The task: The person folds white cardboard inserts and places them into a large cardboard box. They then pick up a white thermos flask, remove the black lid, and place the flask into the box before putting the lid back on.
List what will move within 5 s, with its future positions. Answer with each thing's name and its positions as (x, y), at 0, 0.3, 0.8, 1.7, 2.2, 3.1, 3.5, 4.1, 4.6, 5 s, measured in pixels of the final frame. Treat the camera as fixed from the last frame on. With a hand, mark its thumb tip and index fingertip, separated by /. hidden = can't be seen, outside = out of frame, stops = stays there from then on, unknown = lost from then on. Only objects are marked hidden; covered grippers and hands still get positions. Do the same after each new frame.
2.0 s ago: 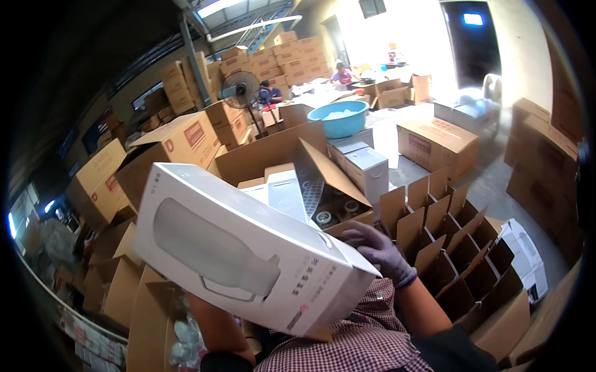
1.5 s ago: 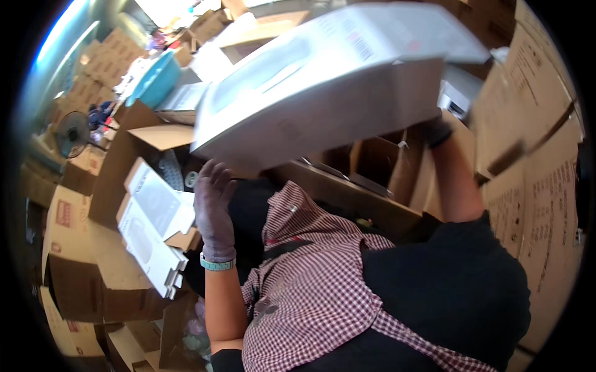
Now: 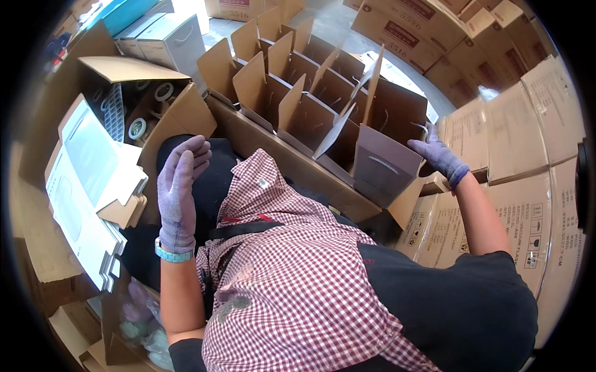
white printed flask box: (389, 141) (378, 134) (377, 133) (373, 179) stops
white printed flask box: (88, 181) (88, 181) (88, 181) (88, 181) (88, 181) (47, 258) (111, 230) (157, 174) (150, 190) (156, 194)
left hand: (185, 153)/(201, 139) (164, 160)/(181, 147) (186, 150)/(202, 142) (202, 169)/(204, 149) (128, 274)/(96, 251) unknown
right hand: (417, 148)/(421, 123) (427, 147)/(420, 131) (427, 149)/(422, 132) (381, 189)/(396, 175) (389, 180)/(389, 177) unknown

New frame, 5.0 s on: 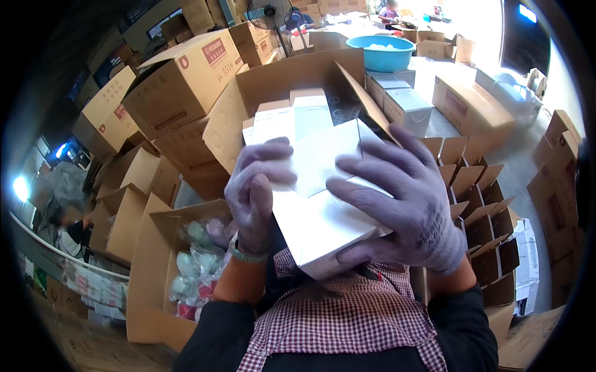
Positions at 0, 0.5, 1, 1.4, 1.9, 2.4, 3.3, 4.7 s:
white printed flask box: (331, 200) (284, 185) (550, 297) (519, 308) (508, 276) (517, 271) (488, 317) hidden
white printed flask box: (291, 116) (291, 116) (291, 116) (291, 116) (291, 116) (291, 116) (291, 116) (406, 166)
left hand: (262, 180)/(289, 174) (160, 180)/(173, 171) (420, 199)/(428, 195) (415, 202)/(425, 204) (416, 213)/(422, 215) (419, 213)/(422, 217) (380, 198)/(385, 191) (299, 93)/outside
right hand: (340, 252)/(344, 188) (405, 193)/(393, 186) unknown

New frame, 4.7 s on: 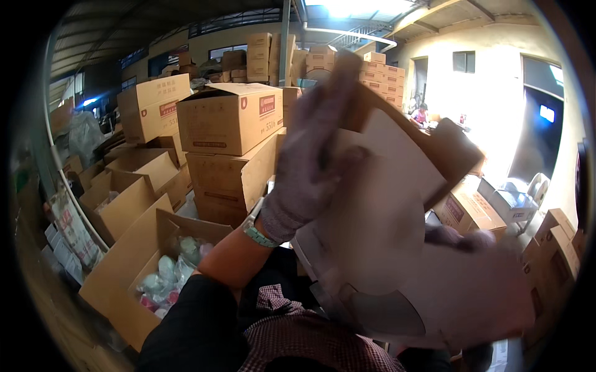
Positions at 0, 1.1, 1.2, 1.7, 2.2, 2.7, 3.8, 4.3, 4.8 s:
white printed flask box: (396, 232) (345, 260) (346, 255) (339, 255) (341, 217) (534, 320) (494, 354) stops
left hand: (369, 161)/(339, 79) (366, 220)/(377, 186) (368, 203)/(376, 169) (319, 229)/(336, 224) (261, 156)/(275, 148) (393, 243)/(400, 249) (348, 239)/(354, 247) (357, 242)/(364, 250) (327, 230)/(335, 235)
right hand: (394, 286)/(432, 236) (361, 276)/(416, 196) (356, 276)/(387, 208) (348, 284)/(374, 222) (382, 256)/(382, 239) (507, 351)/(514, 345) (496, 364)/(503, 359) (496, 368)/(499, 366) outside

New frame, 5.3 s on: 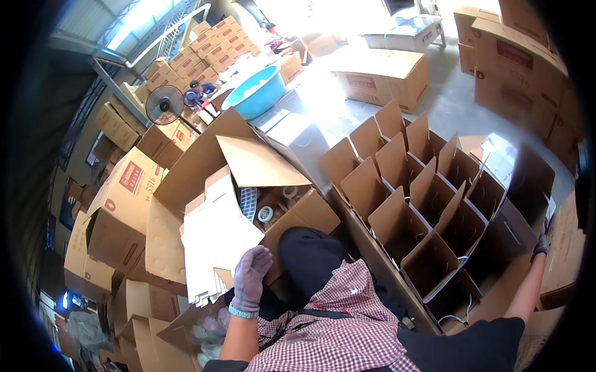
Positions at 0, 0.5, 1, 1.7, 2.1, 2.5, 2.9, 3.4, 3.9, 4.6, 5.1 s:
white printed flask box: (517, 209) (521, 217) (520, 211) (519, 230) (520, 239) (518, 223) hidden hidden hidden hidden hidden
stack of flat white box blanks: (219, 237) (219, 237) (219, 237) (219, 237) (219, 237) (219, 237) (217, 246) (210, 254) (208, 245) hidden outside
left hand: (248, 251)/(261, 248) (252, 247)/(263, 240) (220, 257)/(232, 247) (233, 262)/(246, 255) (237, 258)/(246, 254) (187, 261)/(178, 267) (209, 264)/(199, 270) (198, 263)/(216, 266) (198, 264)/(203, 255) unknown
right hand: (536, 213)/(534, 211) (542, 212)/(544, 209) (539, 206)/(550, 187) (527, 230)/(537, 223) (519, 232)/(524, 223) (504, 229)/(508, 221) (495, 227)/(506, 215) (249, 225)/(251, 212) (245, 219)/(247, 207) (200, 287)/(177, 265) (250, 302)/(235, 291)

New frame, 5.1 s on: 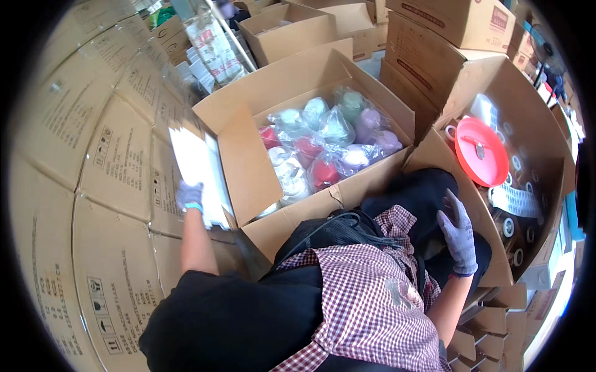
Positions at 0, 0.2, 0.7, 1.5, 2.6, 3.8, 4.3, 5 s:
stack of flat white box blanks: (200, 177) (230, 218) (259, 206) (259, 206) hidden hidden hidden hidden
white thermos flask with black end cap: (267, 208) (267, 208) (267, 208) (267, 208) (249, 204) (243, 190) (366, 94) (499, 160)
left hand: (201, 184)/(188, 185) (231, 219)/(224, 223) (288, 180)/(282, 172) (268, 184)/(256, 175) (276, 203)/(276, 190) (242, 170)/(231, 156) (260, 65)/(260, 30) (388, 106)/(400, 85)
right hand: (439, 215)/(448, 191) (437, 220)/(444, 199) (446, 212)/(449, 197) (462, 222)/(461, 215) (440, 233)/(445, 225) (465, 220)/(466, 212) (556, 279)/(559, 270) (521, 255)/(523, 228)

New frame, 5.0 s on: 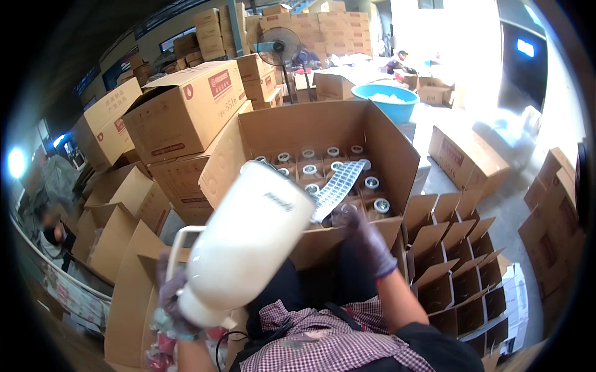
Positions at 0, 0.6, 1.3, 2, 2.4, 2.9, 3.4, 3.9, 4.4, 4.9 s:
white thermos flask with black end cap: (247, 242) (314, 274) (314, 242) (311, 252) (320, 252) (321, 280) (312, 261) (269, 275) (263, 256) (323, 233)
left hand: (177, 281)/(173, 255) (295, 241)/(301, 238) (289, 240)/(294, 227) (263, 218)/(276, 201) (299, 218)/(307, 205) (299, 245)/(307, 237) (300, 272)/(310, 226) (240, 317)/(217, 241) (195, 277)/(179, 245) (133, 251)/(143, 193)
right hand: (365, 220)/(349, 204) (320, 287)/(339, 238) (339, 249)/(319, 231) (356, 202)/(327, 204) (338, 202)/(305, 211) (335, 231)/(314, 232) (329, 232)/(316, 226) (322, 261)/(319, 253) (328, 218)/(313, 218) (394, 212)/(380, 211)

